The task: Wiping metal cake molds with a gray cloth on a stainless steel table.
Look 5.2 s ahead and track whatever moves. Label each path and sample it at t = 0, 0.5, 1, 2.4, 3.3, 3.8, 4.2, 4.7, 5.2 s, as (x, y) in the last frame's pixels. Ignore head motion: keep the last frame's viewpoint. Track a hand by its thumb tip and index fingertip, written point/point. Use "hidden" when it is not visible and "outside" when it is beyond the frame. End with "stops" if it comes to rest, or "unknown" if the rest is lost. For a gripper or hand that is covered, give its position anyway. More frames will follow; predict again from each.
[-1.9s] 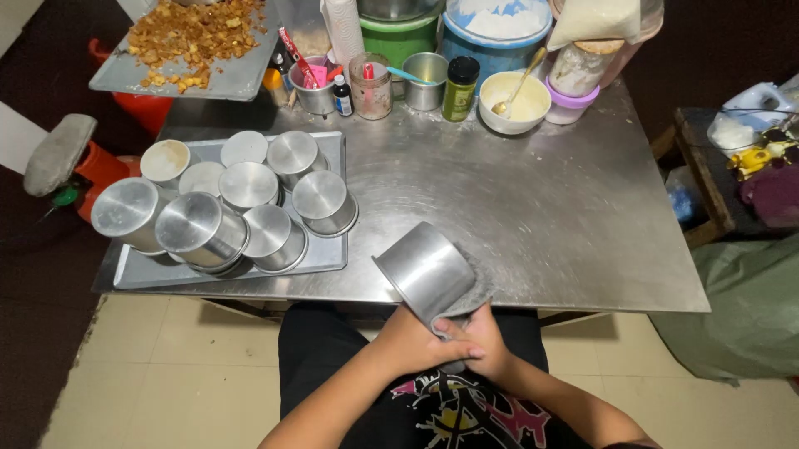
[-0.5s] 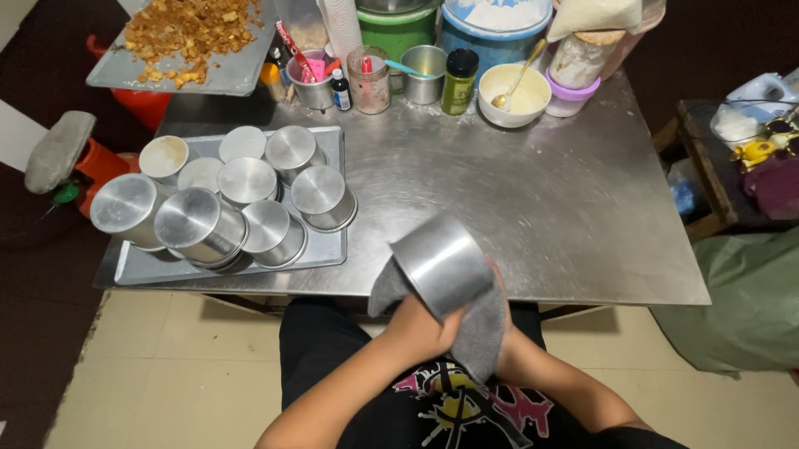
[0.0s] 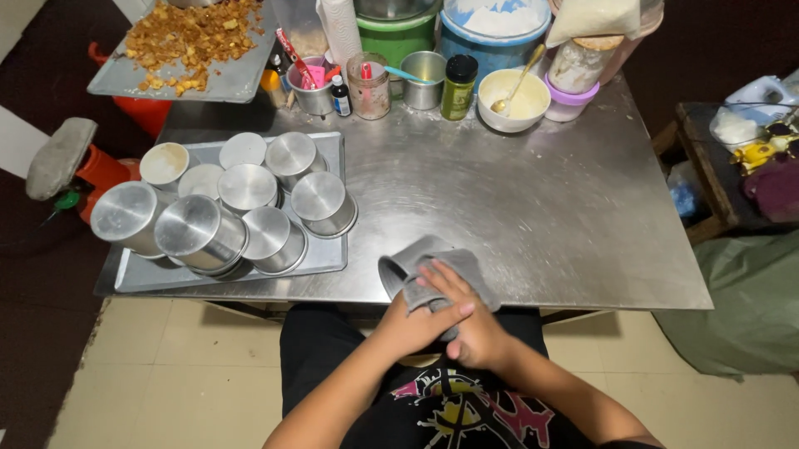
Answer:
large round metal cake mold: (415, 274) (403, 266) (393, 258) (420, 282) (397, 272) (405, 276) (450, 327) (418, 308) (387, 272)
gray cloth: (447, 273) (454, 326) (420, 283) (431, 289) (437, 281) (447, 285) (484, 289) (449, 310) (409, 276)
left hand: (469, 309)/(459, 293) (457, 360)/(468, 323) (423, 295)/(428, 275) (455, 329)/(458, 292) (423, 329)/(431, 278) (455, 335)/(445, 317) (447, 371)/(460, 360) (452, 355)/(458, 353) (374, 274)/(397, 258)
right hand: (456, 352)/(423, 278) (454, 288)/(429, 284) (429, 327)/(443, 267) (440, 304)/(438, 248) (427, 328)/(462, 289) (435, 329)/(441, 251) (474, 291)/(454, 269) (439, 350)/(435, 278) (403, 326)/(410, 284)

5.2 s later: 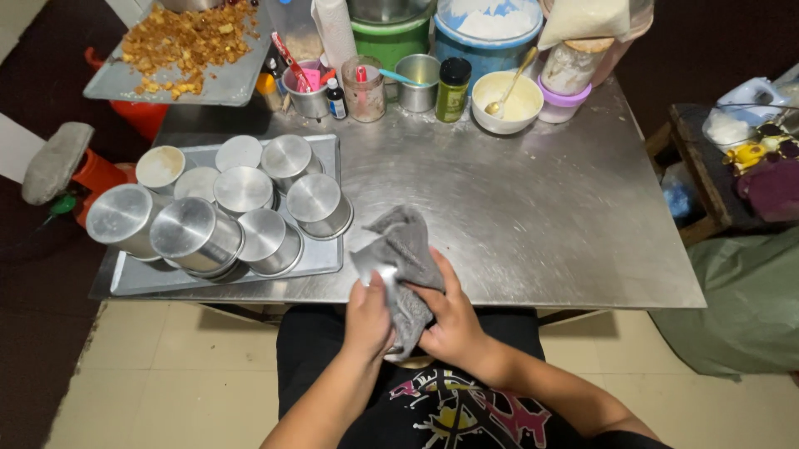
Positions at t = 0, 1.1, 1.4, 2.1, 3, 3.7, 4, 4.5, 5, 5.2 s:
large round metal cake mold: (385, 268) (410, 290) (434, 315) (418, 272) (400, 275) (447, 345) (423, 305) (403, 289) hidden hidden
gray cloth: (407, 272) (438, 274) (470, 314) (482, 302) (436, 309) (443, 299) (472, 297) (433, 289) (432, 304) (407, 276)
left hand: (372, 270)/(395, 255) (439, 329)/(443, 314) (423, 364)/(448, 322) (448, 321)/(445, 290) (386, 305)/(402, 271) (444, 405)/(452, 380) (407, 325)/(427, 290) (451, 319)/(456, 289) (419, 310)/(437, 289) (394, 292)/(411, 268)
right hand: (401, 323)/(408, 279) (439, 310)/(436, 283) (452, 334)/(453, 307) (478, 316)/(456, 280) (420, 335)/(448, 258) (476, 309)/(423, 275) (488, 324)/(493, 235) (424, 366)/(414, 271) (471, 307)/(456, 256) (427, 330)/(444, 265)

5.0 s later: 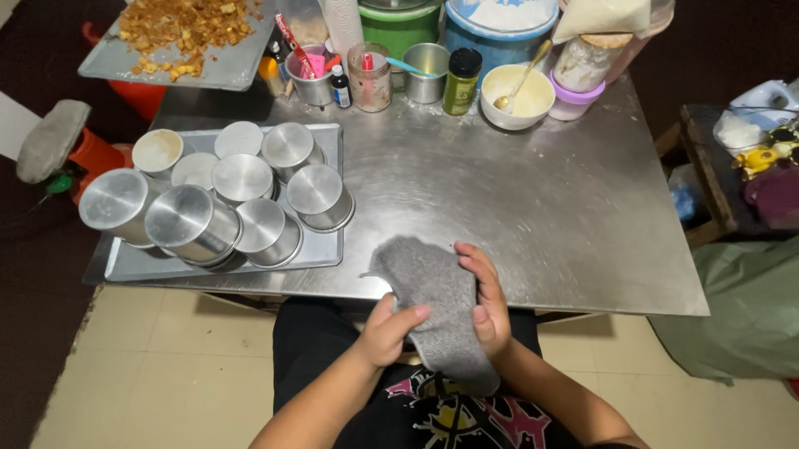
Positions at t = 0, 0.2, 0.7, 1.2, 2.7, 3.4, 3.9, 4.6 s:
large round metal cake mold: hidden hidden hidden (477, 287) (391, 274) (409, 309) (431, 383) (405, 343)
gray cloth: (434, 304) (411, 275) (407, 292) (524, 318) (430, 300) (452, 319) (471, 343) (457, 336)
left hand: (421, 310)/(440, 288) (396, 291)/(414, 266) (348, 272)/(403, 256) (455, 333)/(476, 286) (387, 284)/(409, 268) (439, 393)/(443, 362) (376, 398)/(403, 375) (373, 284)/(375, 297)
right hand: (475, 310)/(462, 256) (429, 332)/(450, 267) (413, 341)/(440, 296) (466, 328)/(479, 293) (409, 303)/(428, 262) (448, 291)/(436, 275) (479, 320)/(454, 309) (481, 297)/(448, 297)

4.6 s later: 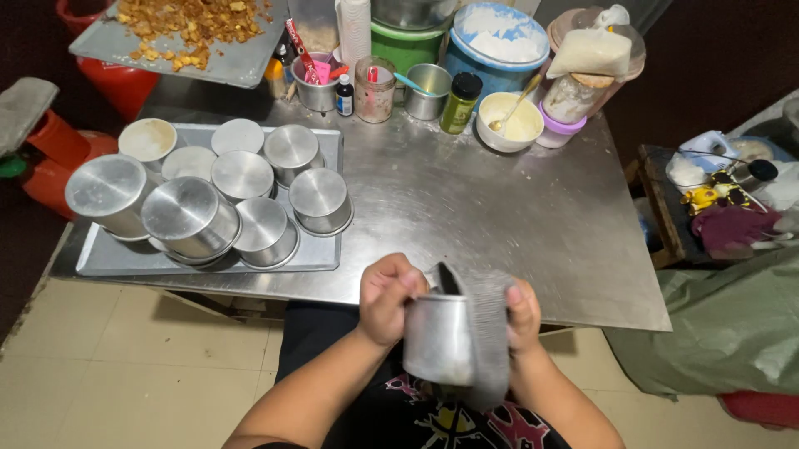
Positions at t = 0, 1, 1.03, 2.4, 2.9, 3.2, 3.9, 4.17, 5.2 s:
large round metal cake mold: (438, 337) (420, 297) (422, 300) (401, 241) (441, 265) (468, 281) (469, 298) (533, 254) (589, 192)
gray cloth: (488, 331) (464, 345) (465, 349) (427, 265) (443, 265) (463, 293) (488, 295) (551, 288) (557, 250)
small round metal cake mold: (321, 201) (321, 201) (321, 201) (321, 201) (321, 201) (321, 201) (321, 201) (321, 201) (336, 178)
left hand: (410, 276)/(408, 290) (385, 231)/(397, 239) (389, 234)/(398, 244) (393, 261)/(410, 249) (411, 245)/(435, 260) (466, 329)/(463, 320) (417, 262)/(422, 253) (387, 257)/(389, 247) (370, 189)/(357, 149)
right hand: (514, 293)/(477, 294) (454, 324)/(449, 290) (455, 324)/(451, 289) (423, 326)/(450, 267) (430, 337)/(419, 312) (456, 338)/(445, 272) (476, 300)/(476, 290) (512, 288)/(513, 269) (517, 271)/(534, 248)

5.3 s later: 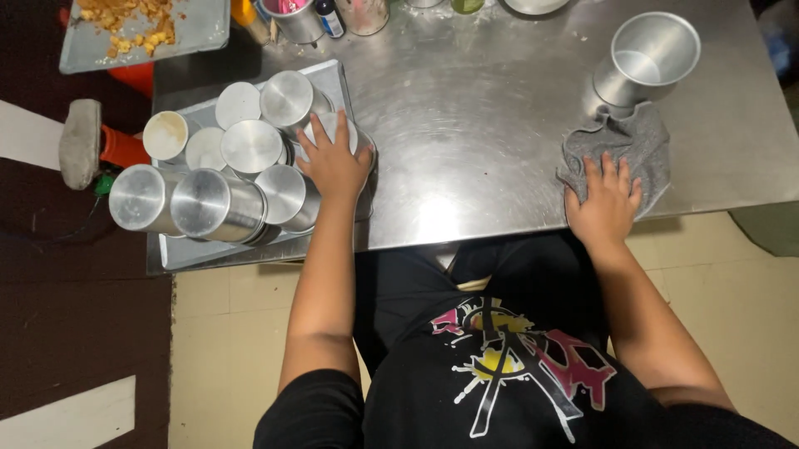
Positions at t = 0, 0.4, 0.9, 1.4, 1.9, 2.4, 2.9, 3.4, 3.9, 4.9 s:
gray cloth: (619, 152) (600, 162) (485, 242) (477, 236) (502, 189) (496, 210) (489, 210) (498, 216) (481, 256) (487, 238)
small round metal cake mold: (335, 140) (404, 185) (474, 206) (462, 208) (466, 198) (462, 207) (468, 198) (459, 220) (462, 238) (453, 228)
left hand: (372, 151)/(341, 108) (431, 199)/(413, 152) (465, 206)/(441, 169) (486, 188)/(488, 180) (476, 190)/(479, 176) (477, 175)/(477, 175) (471, 198)/(478, 173) (478, 188)/(476, 187) (478, 202)/(476, 199) (476, 188)/(466, 197)
right hand: (567, 190)/(586, 157) (566, 191)/(580, 167) (460, 263)/(460, 233) (450, 276)/(440, 250) (461, 235)/(454, 221) (460, 256)/(453, 233) (460, 246)/(450, 225) (465, 256)/(465, 243) (449, 284)/(443, 258) (453, 276)/(447, 261)

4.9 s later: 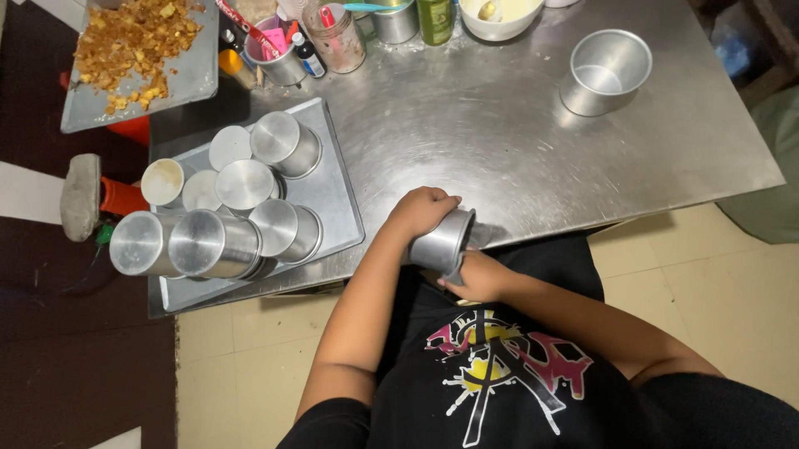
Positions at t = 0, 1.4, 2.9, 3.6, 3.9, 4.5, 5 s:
gray cloth: (472, 244) (471, 209) (485, 172) (458, 194) (452, 200) (436, 192) (418, 207)
small round metal cake mold: (442, 239) (443, 202) (449, 201) (431, 202) (434, 211) (410, 203) (410, 211)
left hand: (456, 197)/(449, 207) (440, 210)/(431, 186) (454, 243)/(413, 204) (449, 244)/(450, 227) (450, 249)/(448, 233) (438, 242)/(440, 224) (445, 225)/(440, 207)
right hand: (443, 284)/(436, 270) (449, 244)/(441, 225) (531, 157)/(499, 156) (431, 247)/(422, 199) (395, 202)/(409, 188) (420, 231)/(408, 204) (385, 203)/(390, 179)

